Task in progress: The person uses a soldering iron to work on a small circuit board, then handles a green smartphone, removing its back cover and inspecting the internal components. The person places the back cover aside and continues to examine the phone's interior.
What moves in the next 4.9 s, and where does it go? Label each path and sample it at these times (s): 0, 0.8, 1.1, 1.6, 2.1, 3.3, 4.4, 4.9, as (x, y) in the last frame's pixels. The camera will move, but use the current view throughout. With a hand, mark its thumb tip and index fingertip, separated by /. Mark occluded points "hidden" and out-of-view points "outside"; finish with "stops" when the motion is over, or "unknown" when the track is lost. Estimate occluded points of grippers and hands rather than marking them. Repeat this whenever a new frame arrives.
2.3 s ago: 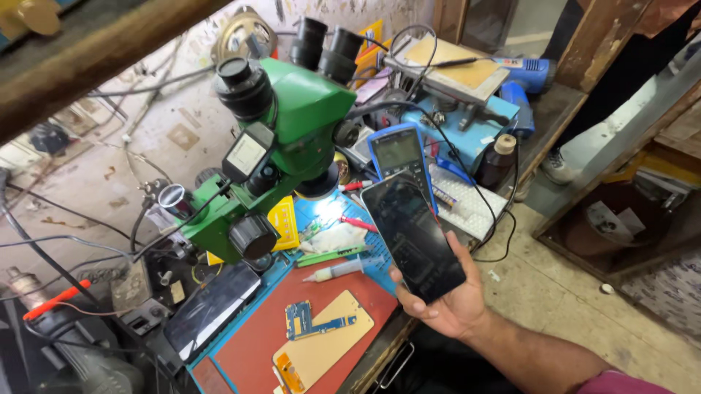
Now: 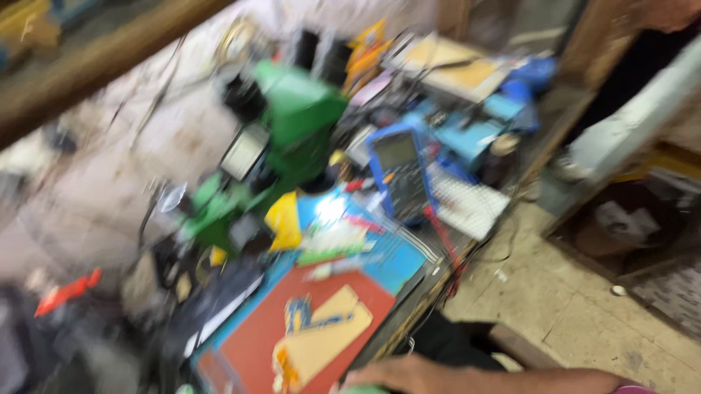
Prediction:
green smartphone: (364, 390) outside outside outside outside outside outside outside
green phone back cover with grey inside: (364, 390) outside outside outside outside outside outside outside
small blue circuit board: (310, 318) (311, 317) (313, 314) (337, 255) (336, 234) (329, 241) stops
gold-backed phone display panel: (323, 339) (323, 339) (323, 339) (323, 339) (323, 339) (351, 283) (357, 221) (357, 221)
green utility knife: (332, 255) (332, 255) (332, 255) (332, 255) (332, 255) (332, 255) (332, 255) (307, 252)
right hand: outside/(351, 377) (337, 338)/(326, 311) (336, 327)/(329, 309) (363, 271)/(359, 257) (360, 242)/(360, 235) (371, 309)/(366, 262) (349, 266)/(339, 259) (313, 269)/(329, 253)

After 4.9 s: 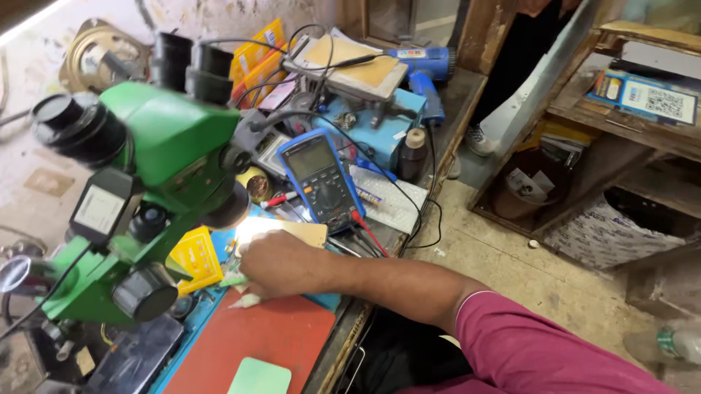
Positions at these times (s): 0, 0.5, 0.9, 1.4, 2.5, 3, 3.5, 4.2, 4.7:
green utility knife: (233, 280) (301, 344) (332, 342) (342, 372) outside (349, 342) (345, 329) (369, 370) (364, 353)
right hand: (243, 297)/(260, 275) (277, 365)/(264, 353) (314, 354)/(306, 349) (323, 393)/(315, 385) outside (324, 383)/(325, 378) (328, 377)/(326, 368) outside outside/(334, 391)

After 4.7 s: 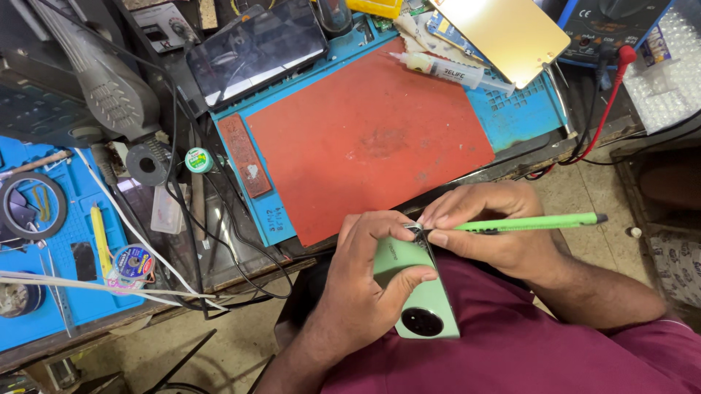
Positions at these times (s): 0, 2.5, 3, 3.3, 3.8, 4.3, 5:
green smartphone: (418, 285) hidden hidden hidden (296, 158) (360, 231) (364, 220)
green phone back cover with grey inside: (416, 285) hidden hidden hidden (301, 158) (361, 206) (368, 190)
green utility knife: (517, 223) (400, 92) stops

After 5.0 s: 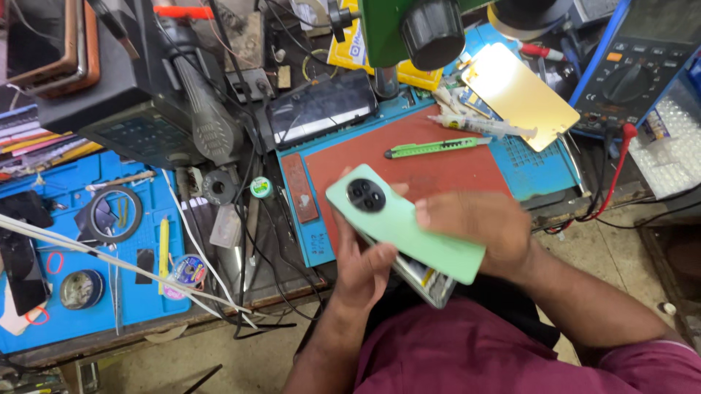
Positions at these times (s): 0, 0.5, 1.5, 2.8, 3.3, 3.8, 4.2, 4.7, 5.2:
green smartphone: (400, 252) (408, 237) (411, 290) (449, 359) (449, 358) (454, 358) (451, 347) (420, 320) (270, 337)
green phone back cover with grey inside: (405, 225) (406, 207) (431, 270) (476, 348) (482, 347) (494, 345) (554, 353) (544, 200) (435, 172)
left hand: (393, 248)/(353, 170) (373, 211)/(367, 173) (393, 282)/(380, 200) (443, 393)/(430, 265) (444, 387)/(434, 263) (449, 389)/(436, 265) (442, 378)/(430, 260) (391, 333)/(382, 225) (270, 376)/(206, 285)
right hand: (428, 238)/(423, 212) (419, 220)/(405, 193) (451, 276)/(436, 246) (483, 356)/(473, 322) (493, 359)/(483, 320) (512, 364)/(496, 316) (550, 349)/(537, 306) (535, 209)/(541, 193) (449, 171)/(444, 155)

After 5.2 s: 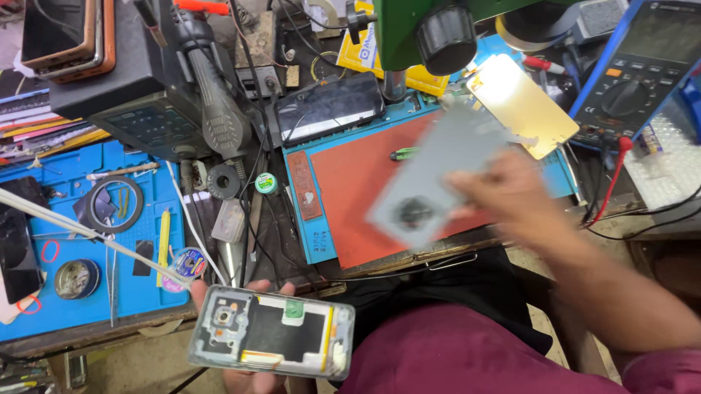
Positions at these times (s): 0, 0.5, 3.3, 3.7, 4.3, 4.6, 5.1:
green smartphone: (272, 333) (335, 290) (408, 214) (413, 209) (412, 202) (407, 205) (402, 208)
green phone back cover with grey inside: (440, 175) (319, 129) stops
red and white precision screwdriver: (543, 65) (543, 65) hidden hidden (508, 175) (422, 178) (403, 177)
left hand: (272, 370)/(208, 279) (342, 318)/(262, 257) (398, 255)/(343, 178) (406, 250)/(352, 176) (399, 250)/(340, 171) stops
right hand: (453, 175)/(448, 159) (383, 198)/(376, 164) unknown

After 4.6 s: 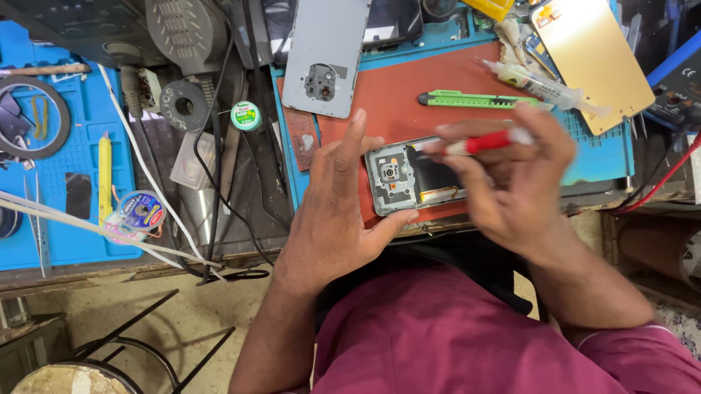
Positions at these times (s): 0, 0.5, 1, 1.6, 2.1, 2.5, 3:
red and white precision screwdriver: (482, 142) (460, 137) (421, 125) (427, 127) (430, 134) (443, 119) (442, 121)
left hand: (411, 218)/(358, 113) (411, 220)/(356, 114) (419, 216)/(357, 103) (426, 211)/(351, 85) (409, 221)/(339, 110) stops
right hand: (466, 157)/(522, 114) (430, 152)/(475, 109) (400, 146)/(416, 103) (417, 141)/(423, 94) (421, 149)/(435, 90) (428, 146)/(452, 78) (425, 151)/(455, 88)

